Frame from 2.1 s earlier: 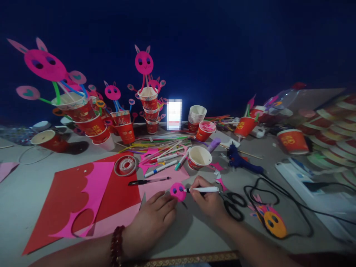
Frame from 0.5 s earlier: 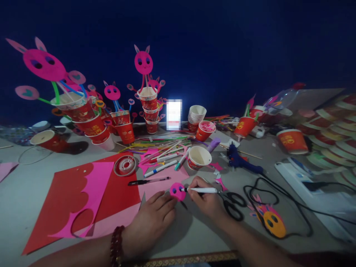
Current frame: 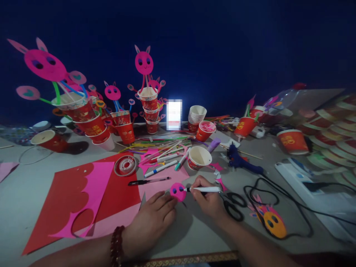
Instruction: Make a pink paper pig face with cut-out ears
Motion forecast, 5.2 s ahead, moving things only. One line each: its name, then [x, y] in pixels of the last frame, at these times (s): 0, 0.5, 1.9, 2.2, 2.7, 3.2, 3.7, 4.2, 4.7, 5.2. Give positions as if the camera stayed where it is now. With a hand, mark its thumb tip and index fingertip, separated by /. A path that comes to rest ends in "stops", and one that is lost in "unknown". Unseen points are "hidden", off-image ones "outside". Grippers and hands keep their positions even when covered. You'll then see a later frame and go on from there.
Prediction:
white marker with black tip: [203, 189] [204, 189] [208, 187] [208, 187] [211, 188] [227, 216] [220, 228] outside [216, 265] [154, 154]
round pink paper pig face: [179, 191] [178, 191] [178, 192] [179, 193] [180, 195] [183, 199] stops
left hand: [174, 216]/[175, 215] [173, 216]/[174, 214] [174, 212]/[176, 213] [174, 211]/[177, 212] [177, 215]/[178, 214] [182, 214]/[185, 211] [195, 236]/[195, 230] outside/[195, 265] outside/[207, 233] [148, 158]/[146, 157]
right hand: [193, 187]/[195, 195] [193, 187]/[195, 194] [196, 185]/[198, 190] [197, 184]/[199, 188] [199, 183]/[200, 186] [210, 211]/[212, 215] [202, 233]/[203, 236] [200, 266]/[204, 266] [196, 258]/[202, 262] [198, 211]/[192, 198]

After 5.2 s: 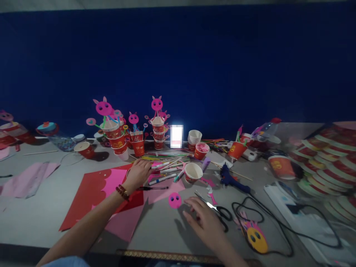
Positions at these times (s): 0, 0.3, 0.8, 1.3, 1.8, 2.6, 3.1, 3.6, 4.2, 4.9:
round pink paper pig face: [175, 200] [175, 200] [175, 200] [176, 203] [155, 171] [154, 175] stops
light pink paper strip: [165, 191] [165, 191] [165, 191] [165, 191] [165, 191] [165, 191] [172, 201] [180, 195] [177, 227] [180, 212]
black gel pen: [154, 188] [154, 188] [154, 188] [154, 188] [154, 188] [154, 188] [167, 185] stops
left hand: [153, 168]/[152, 168] [170, 196]/[169, 187] [175, 208]/[175, 194] [174, 207]/[179, 198] [154, 173]/[153, 166] [156, 190]/[160, 187] [165, 186]/[166, 185] [166, 191]/[167, 192] [166, 223]/[164, 227] [165, 214]/[171, 207]
right hand: [187, 212]/[183, 203] [186, 212]/[182, 208] [186, 211]/[182, 208] [187, 210]/[184, 206] [187, 209]/[184, 207] [186, 220]/[179, 210] [190, 211]/[183, 198] [193, 202]/[189, 191] [197, 227]/[194, 229] [198, 216]/[194, 209]

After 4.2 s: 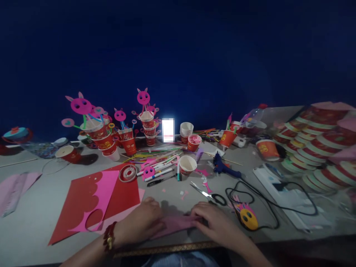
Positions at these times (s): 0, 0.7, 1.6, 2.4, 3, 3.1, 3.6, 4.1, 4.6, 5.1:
light pink paper strip: [175, 223] [177, 207] [172, 208] [172, 206] [167, 211] [168, 211] [178, 226] [185, 217] [179, 216] [178, 209]
left hand: [164, 219]/[163, 223] [162, 209]/[168, 202] [162, 225]/[168, 213] [161, 220]/[167, 212] [153, 204]/[161, 198] [154, 203]/[161, 198] [158, 203]/[163, 195] [171, 207]/[164, 212] [173, 209]/[167, 205] [162, 202]/[165, 201]
right hand: [195, 217]/[192, 220] [195, 206]/[191, 200] [185, 218]/[178, 207] [188, 212]/[182, 195] [179, 209]/[174, 200] [180, 209]/[174, 199] [179, 207]/[180, 210] unknown

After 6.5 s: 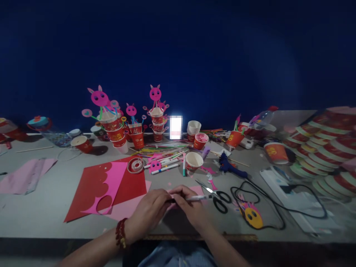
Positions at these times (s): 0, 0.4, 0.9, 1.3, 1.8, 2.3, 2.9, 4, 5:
black gel pen: [190, 198] [191, 207] [198, 213] [201, 210] [186, 205] [184, 205] [184, 205] [185, 207] [185, 204]
black pen cap: [170, 200] [168, 189] [166, 180] stops
left hand: [166, 202]/[172, 201] [172, 204]/[168, 219] [163, 183]/[164, 178] [161, 207]/[168, 203] [159, 211]/[168, 207] stops
right hand: [175, 193]/[171, 193] [203, 190]/[198, 204] [190, 203]/[181, 196] [191, 198]/[183, 193] [175, 202]/[175, 203] [175, 202]/[175, 207] [175, 203]/[174, 207] [177, 207]/[178, 212] [176, 201]/[175, 205]

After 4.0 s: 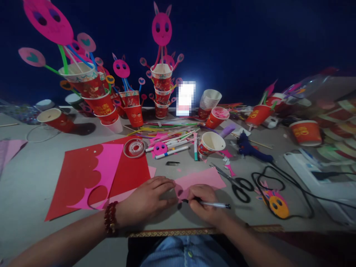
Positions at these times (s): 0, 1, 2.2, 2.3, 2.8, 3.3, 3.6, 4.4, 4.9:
right hand: [192, 200]/[194, 207] [190, 192]/[189, 197] [192, 194]/[192, 201] [192, 195]/[193, 202] [193, 198]/[197, 206] [193, 200]/[198, 208] [196, 197]/[198, 206] [195, 192]/[196, 197] [194, 192]/[196, 197]

